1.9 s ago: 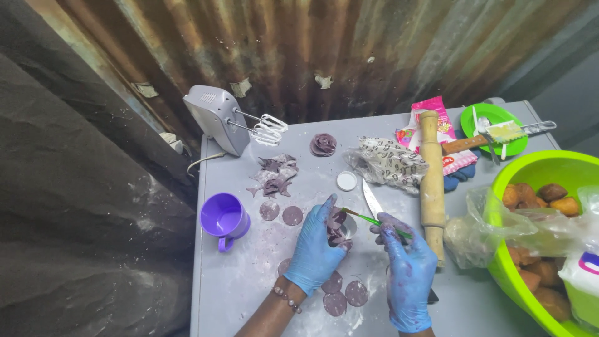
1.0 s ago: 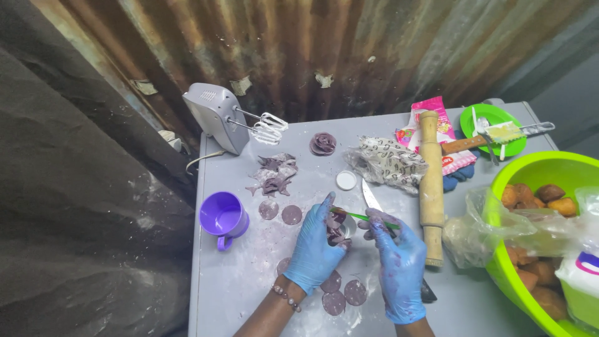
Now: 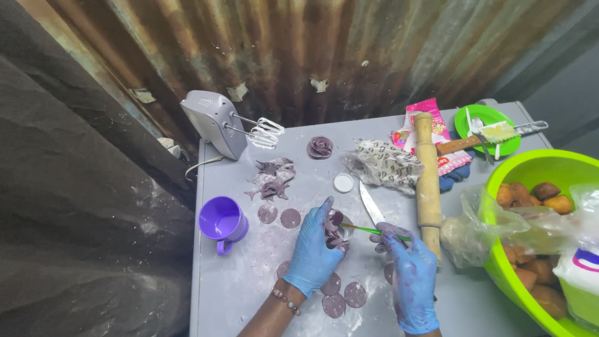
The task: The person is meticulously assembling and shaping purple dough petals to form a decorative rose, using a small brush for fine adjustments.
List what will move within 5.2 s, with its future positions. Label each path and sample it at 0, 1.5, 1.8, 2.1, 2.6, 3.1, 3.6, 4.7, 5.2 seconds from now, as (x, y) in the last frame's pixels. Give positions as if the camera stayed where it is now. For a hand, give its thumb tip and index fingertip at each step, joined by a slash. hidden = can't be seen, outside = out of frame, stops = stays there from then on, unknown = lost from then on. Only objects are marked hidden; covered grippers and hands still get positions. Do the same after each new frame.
green-handled paintbrush: (375, 231) (258, 270) (259, 274) (261, 279) stops
purple dough disc: (330, 284) (330, 284) (330, 284) (330, 284) (338, 282) (344, 276) (346, 210) (339, 213) (336, 216)
left hand: (344, 245)/(329, 196) (259, 275)/(248, 257) (281, 270)/(279, 254) (316, 284)/(325, 267) (329, 285)/(328, 276) (338, 274)/(335, 265) (330, 206)/(329, 191) (334, 209)/(332, 206) (337, 222)/(337, 205)
right hand: (386, 233)/(381, 225) (336, 290)/(337, 284) (337, 288)/(336, 270) (347, 280)/(345, 270) (345, 286)/(344, 278) (355, 273)/(347, 267) (349, 209)/(345, 204) (343, 208)/(339, 207) (343, 210)/(338, 210)

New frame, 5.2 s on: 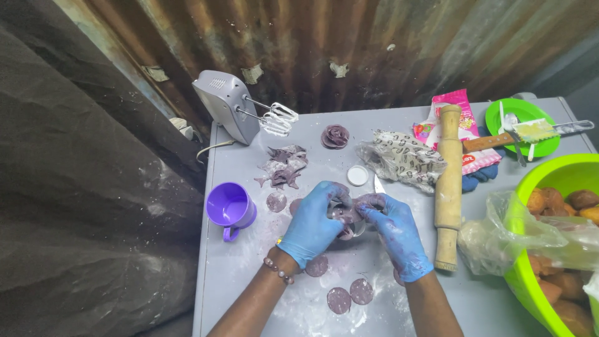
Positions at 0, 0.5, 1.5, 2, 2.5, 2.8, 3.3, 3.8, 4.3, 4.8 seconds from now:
green-handled paintbrush: (266, 269) (266, 269) (266, 269) (266, 269) (266, 269) (266, 269) (270, 268) (273, 267) (325, 249) (238, 207)
left hand: (348, 217)/(350, 200) (353, 216)/(354, 202) (354, 214)/(351, 194) (353, 216)/(354, 196) (344, 221)/(351, 196) (342, 223)/(347, 191) (276, 260)/(282, 247) (274, 270)/(270, 274) (294, 243)/(300, 244) (322, 240)/(312, 208)
right hand: (356, 206)/(350, 205) (357, 203)/(349, 207) (353, 208)/(350, 211) (362, 205)/(357, 214) (360, 207)/(355, 213) (366, 206)/(357, 205) (336, 255)/(330, 244) (300, 293)/(289, 277) (334, 258)/(332, 245) (243, 209)/(235, 199)

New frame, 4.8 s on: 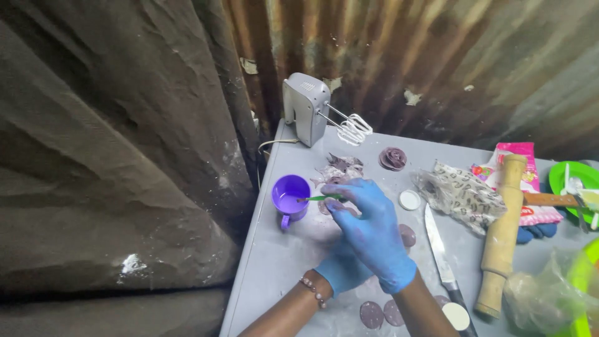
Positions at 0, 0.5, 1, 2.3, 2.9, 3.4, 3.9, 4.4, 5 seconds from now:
green-handled paintbrush: (325, 198) (296, 185) (448, 213) (445, 260) (456, 245) (450, 239) (461, 246) (455, 245) (457, 241)
partly built purple dough rose: (394, 236) (391, 230) (389, 241) (395, 248) stops
left hand: (374, 251)/(369, 219) (364, 235)/(370, 199) (384, 255)/(389, 207) (404, 262)/(389, 213) (403, 263)/(390, 213) (402, 263)/(392, 215) (401, 262)/(398, 219) stops
right hand: (325, 200)/(320, 190) (299, 187)/(293, 183) (475, 222)/(475, 212) (446, 271)/(441, 258) (474, 250)/(468, 245) (470, 244)/(461, 239) (482, 253)/(474, 246) (475, 250)/(466, 244) (478, 247)/(469, 241)

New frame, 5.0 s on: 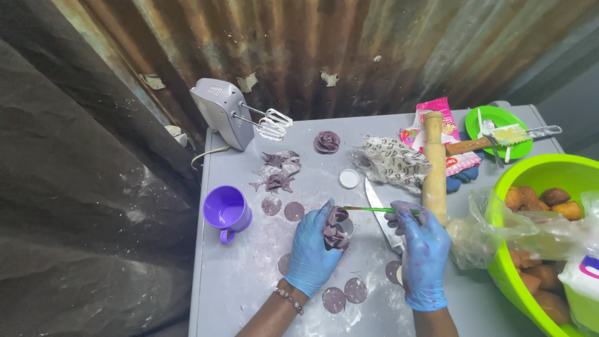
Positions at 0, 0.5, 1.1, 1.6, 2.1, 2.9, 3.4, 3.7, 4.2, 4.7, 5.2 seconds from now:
green-handled paintbrush: (380, 210) (384, 208) (375, 206) (372, 206) (374, 211) (383, 222) (331, 230) (270, 268) (253, 268) hidden hidden
left hand: (346, 240)/(331, 200) (345, 240)/(330, 199) (344, 240)/(329, 200) (344, 239)/(330, 200) (344, 240)/(329, 199) (345, 242)/(323, 197) (305, 252)/(295, 228) (271, 262)/(276, 261) (262, 267)/(247, 271) (294, 258)/(294, 250) (307, 239)/(308, 228)
right hand: (402, 209)/(395, 205) (404, 208)/(398, 204) (396, 206)/(391, 200) (396, 207)/(389, 201) (398, 209)/(390, 203) (402, 224)/(398, 214) (350, 242)/(349, 232) (308, 276)/(305, 271) (357, 300)/(359, 273) (365, 302)/(352, 272) (371, 292)/(362, 294)

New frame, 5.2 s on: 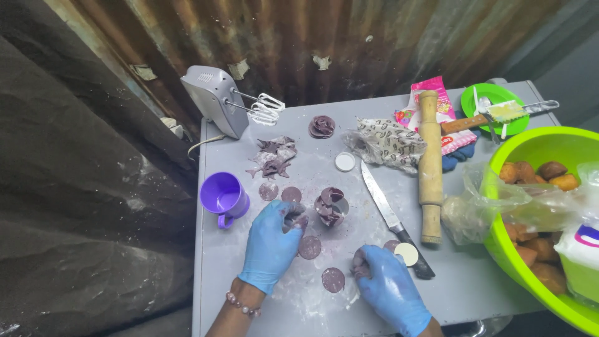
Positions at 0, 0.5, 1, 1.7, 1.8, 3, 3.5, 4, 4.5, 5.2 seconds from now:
purple dough disc: (360, 265) (349, 199) (337, 196) (340, 196) (341, 195) (345, 205) (344, 207) stops
partly built purple dough rose: (329, 206) (330, 207) (331, 207) (333, 205) (334, 205) (330, 213) (330, 218) stops
left hand: (302, 220)/(303, 210) (332, 196)/(330, 174) (326, 193)/(334, 179) (336, 206)/(339, 175) (336, 205)/(339, 176) (329, 243)/(323, 178) (333, 236)/(321, 184) (338, 234)/(321, 185) stops
right hand: (367, 270)/(359, 272) (344, 199)/(350, 192) (337, 197)/(341, 192) (346, 195)/(345, 192) (348, 197)/(346, 192) (350, 206)/(350, 200) (349, 210)/(347, 200) (347, 210)/(347, 199) (345, 211)/(356, 199) (339, 211)/(346, 202)

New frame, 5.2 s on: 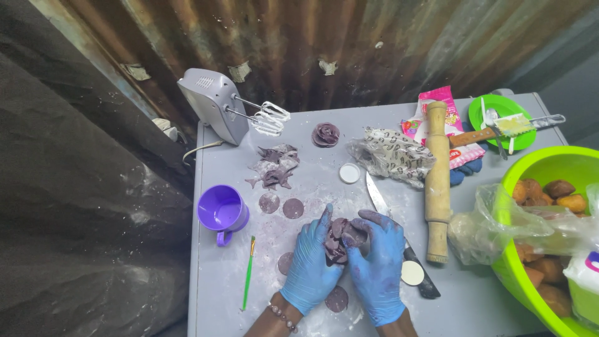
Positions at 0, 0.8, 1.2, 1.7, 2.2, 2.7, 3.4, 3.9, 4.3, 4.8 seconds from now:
purple dough disc: (355, 235) (358, 233) (357, 232) (356, 232) (357, 232) (355, 232) (353, 229) (351, 227) (345, 227) (345, 227)
left hand: (345, 251)/(327, 205) (344, 254)/(328, 205) (345, 255)/(329, 206) (344, 257)/(327, 207) (345, 251)/(327, 206) (347, 256)/(327, 206) (346, 255)/(353, 232) (347, 253)/(351, 233) (318, 259)/(293, 207) (315, 264)/(299, 218)
right hand: (348, 234)/(355, 224) (349, 232)/(359, 208) (354, 229)/(356, 210) (351, 228)/(354, 209) (353, 244)/(358, 208) (362, 237)/(363, 215) (360, 237)/(361, 217) (358, 233)/(361, 215) (365, 254)/(373, 227) (356, 252)/(358, 220)

